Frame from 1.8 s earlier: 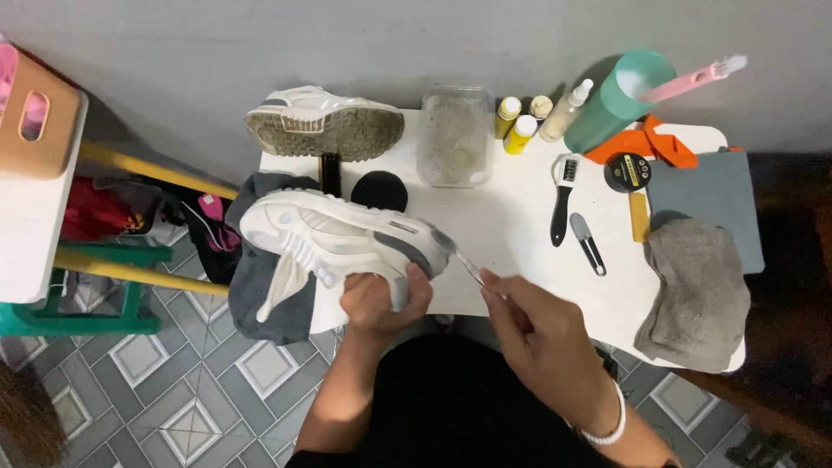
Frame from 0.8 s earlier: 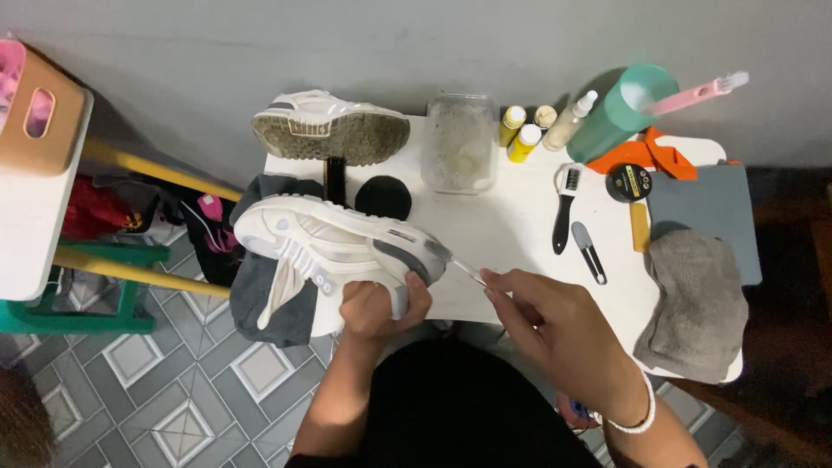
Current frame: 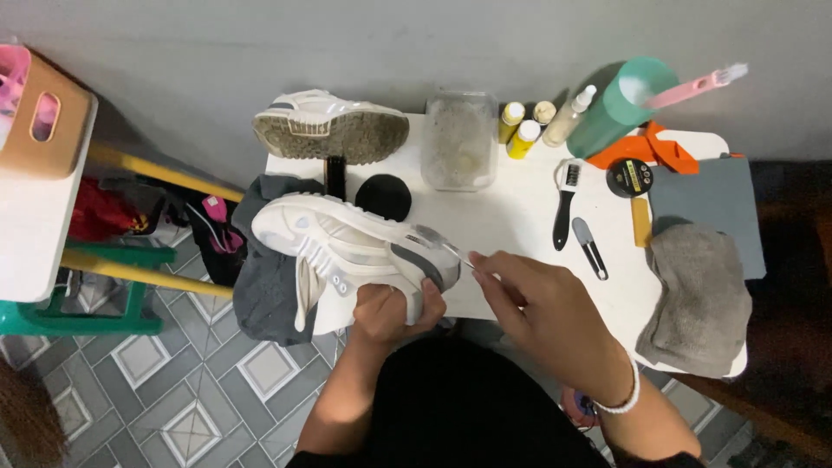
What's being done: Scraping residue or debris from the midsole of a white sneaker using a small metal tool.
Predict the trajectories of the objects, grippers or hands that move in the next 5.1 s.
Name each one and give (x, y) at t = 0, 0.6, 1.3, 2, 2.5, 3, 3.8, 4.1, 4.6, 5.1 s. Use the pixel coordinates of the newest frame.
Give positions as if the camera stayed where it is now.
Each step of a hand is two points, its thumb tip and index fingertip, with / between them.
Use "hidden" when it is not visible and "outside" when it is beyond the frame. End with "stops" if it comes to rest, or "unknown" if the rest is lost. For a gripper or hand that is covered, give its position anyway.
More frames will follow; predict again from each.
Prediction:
white sneaker with gray trim: (354, 248) (349, 242) (344, 228) (342, 231) (353, 239) (338, 239) (357, 255) (362, 252) (346, 242) (364, 244)
small clear-handled toothbrush: (458, 254) (447, 255) (443, 263) (437, 271) (440, 250) (453, 262) (444, 265) (444, 266) (461, 273) (449, 249)
left hand: (424, 279)/(403, 313) (400, 261)/(389, 292) (394, 248)/(381, 286) (367, 235)/(370, 269) (388, 245)/(383, 284) (393, 264)/(387, 291) (431, 283)/(417, 316) (425, 285)/(410, 314) (413, 272)/(397, 300) (445, 275)/(429, 306)
right hand: (479, 282)/(474, 275) (463, 288)/(470, 292) (458, 296)/(453, 278) (458, 307)/(453, 283) (453, 281)/(456, 288) (471, 295)/(471, 300) (467, 286)/(457, 289) (472, 286)/(468, 292) (481, 296)/(494, 311) (476, 269)/(472, 278)

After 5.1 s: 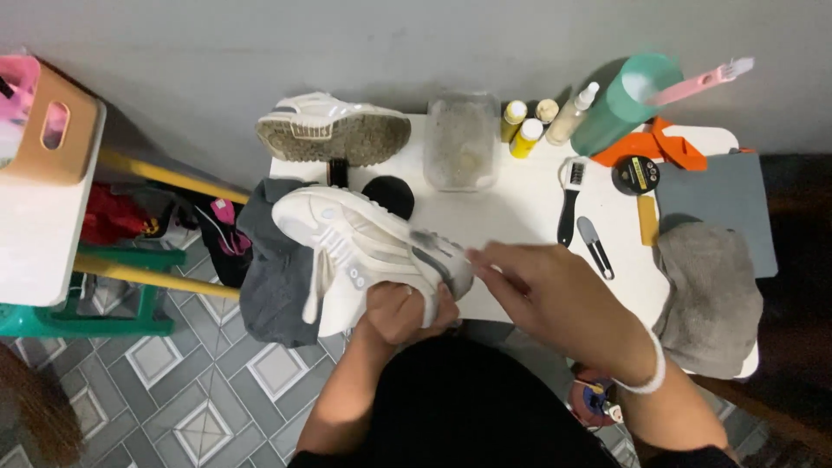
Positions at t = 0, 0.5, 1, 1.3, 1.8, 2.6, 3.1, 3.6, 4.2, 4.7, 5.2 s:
white sneaker with gray trim: (370, 247) (357, 247) (368, 242) (372, 242) (375, 247) (379, 239) (385, 240) (399, 248) (410, 257) (407, 246) (397, 243)
small clear-handled toothbrush: (455, 252) (460, 254) (457, 246) (462, 244) (474, 262) (459, 242) (442, 279) (448, 295) (447, 289) (445, 295) (451, 269)
left hand: (452, 278)/(436, 309) (436, 273)/(415, 311) (439, 276)/(423, 303) (429, 278)/(414, 304) (411, 277)/(401, 308) (375, 247)/(373, 290) (375, 229)/(351, 272) (376, 219)/(369, 258) (382, 190)/(400, 205) (377, 170)/(402, 184) (359, 169)/(388, 178)
right hand: (482, 272)/(478, 281) (488, 276)/(480, 282) (483, 267)/(478, 273) (495, 267)/(488, 273) (507, 287)/(496, 297) (488, 259)/(487, 268) (478, 300)/(469, 285) (498, 305)/(472, 302) (478, 298)/(479, 300) (478, 311)/(466, 306) (486, 270)/(503, 289)

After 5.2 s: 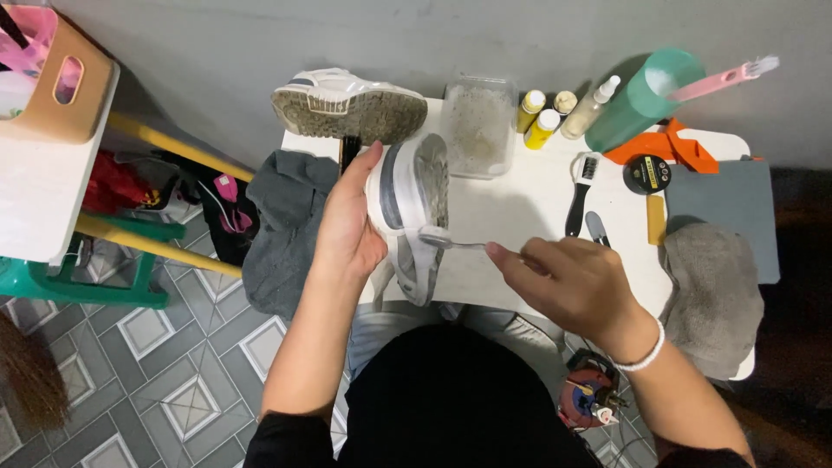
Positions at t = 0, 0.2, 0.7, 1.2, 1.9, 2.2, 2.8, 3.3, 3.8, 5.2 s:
white sneaker with gray trim: (411, 218) (408, 220) (400, 202) (394, 222) (418, 249) (423, 262) (429, 279) (437, 261) (434, 258) (431, 266)
small clear-handled toothbrush: (465, 246) (454, 261) (471, 288) (507, 191) (531, 191) (533, 188) (539, 213) (498, 306) (478, 301) (505, 264)
left hand: (380, 140)/(407, 154) (380, 145)/(409, 157) (348, 139)/(384, 143) (339, 179)/(363, 188) (379, 248)/(375, 241) (377, 261)/(369, 263) (401, 281)/(377, 306) (421, 261)/(379, 290) (414, 271)/(368, 294) (406, 292)/(372, 322)
right hand: (500, 248)/(516, 268) (487, 269)/(493, 276) (498, 296)/(491, 296) (515, 215)/(515, 209) (550, 215)/(542, 205) (545, 209)/(540, 197) (551, 238)/(547, 226) (516, 332)/(508, 319) (492, 319)/(490, 322) (516, 284)/(523, 305)

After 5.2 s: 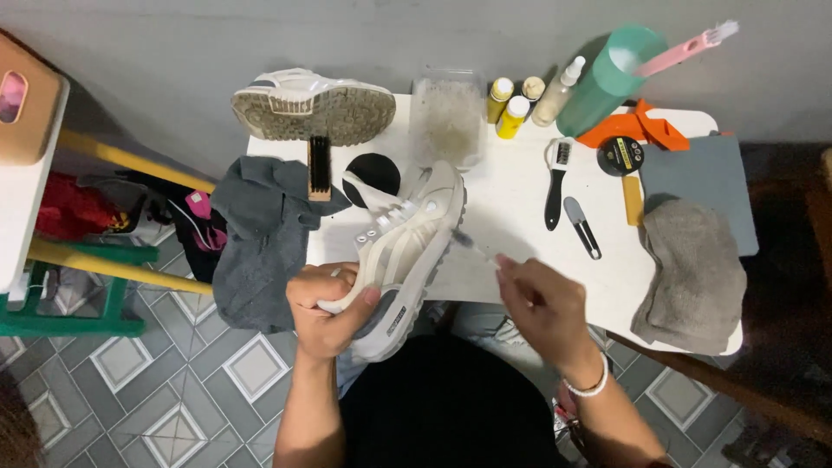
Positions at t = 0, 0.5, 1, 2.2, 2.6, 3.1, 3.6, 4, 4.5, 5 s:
small clear-handled toothbrush: (484, 254) (461, 276) (468, 260) (456, 288) (468, 265) (453, 282) (466, 263) (461, 279) (475, 250) (459, 268)
left hand: (381, 289)/(348, 325) (383, 285)/(348, 321) (383, 282)/(346, 320) (376, 285)/(351, 318) (380, 283)/(351, 317) (376, 283)/(350, 317) (376, 283)/(353, 318) (381, 279)/(359, 313) (380, 264)/(365, 292) (384, 283)/(356, 313)
right hand: (496, 273)/(506, 294) (477, 290)/(480, 292) (482, 273)/(484, 282) (475, 300)/(476, 296) (479, 283)/(477, 288) (471, 296)/(473, 299) (484, 284)/(483, 291) (476, 289)/(472, 291) (488, 271)/(485, 271) (474, 282)/(472, 280)

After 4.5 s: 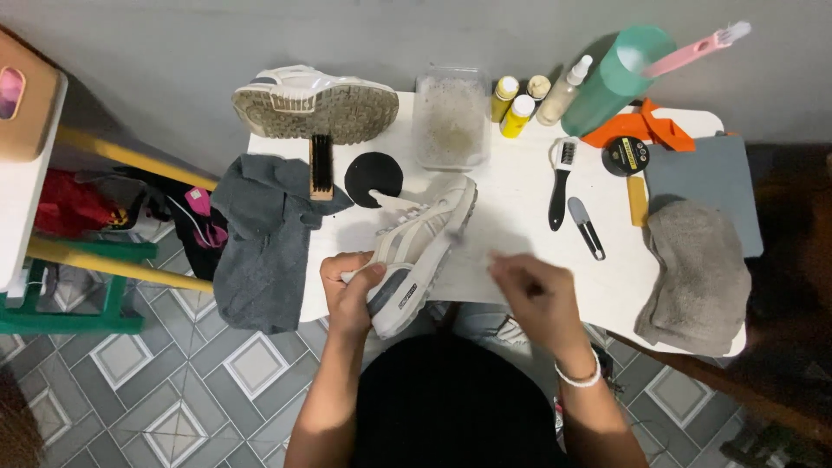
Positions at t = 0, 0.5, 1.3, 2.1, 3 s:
small clear-handled toothbrush: (478, 252) (462, 270) (466, 282) (472, 265) (454, 281)
left hand: (382, 265)/(368, 293) (386, 284)/(358, 314) (419, 251)/(398, 288) (400, 254)/(381, 295) (393, 261)/(378, 301)
right hand: (491, 273)/(489, 273) (478, 284)/(476, 282) (482, 302)/(489, 310) (488, 276)/(488, 281) (477, 291)/(475, 293)

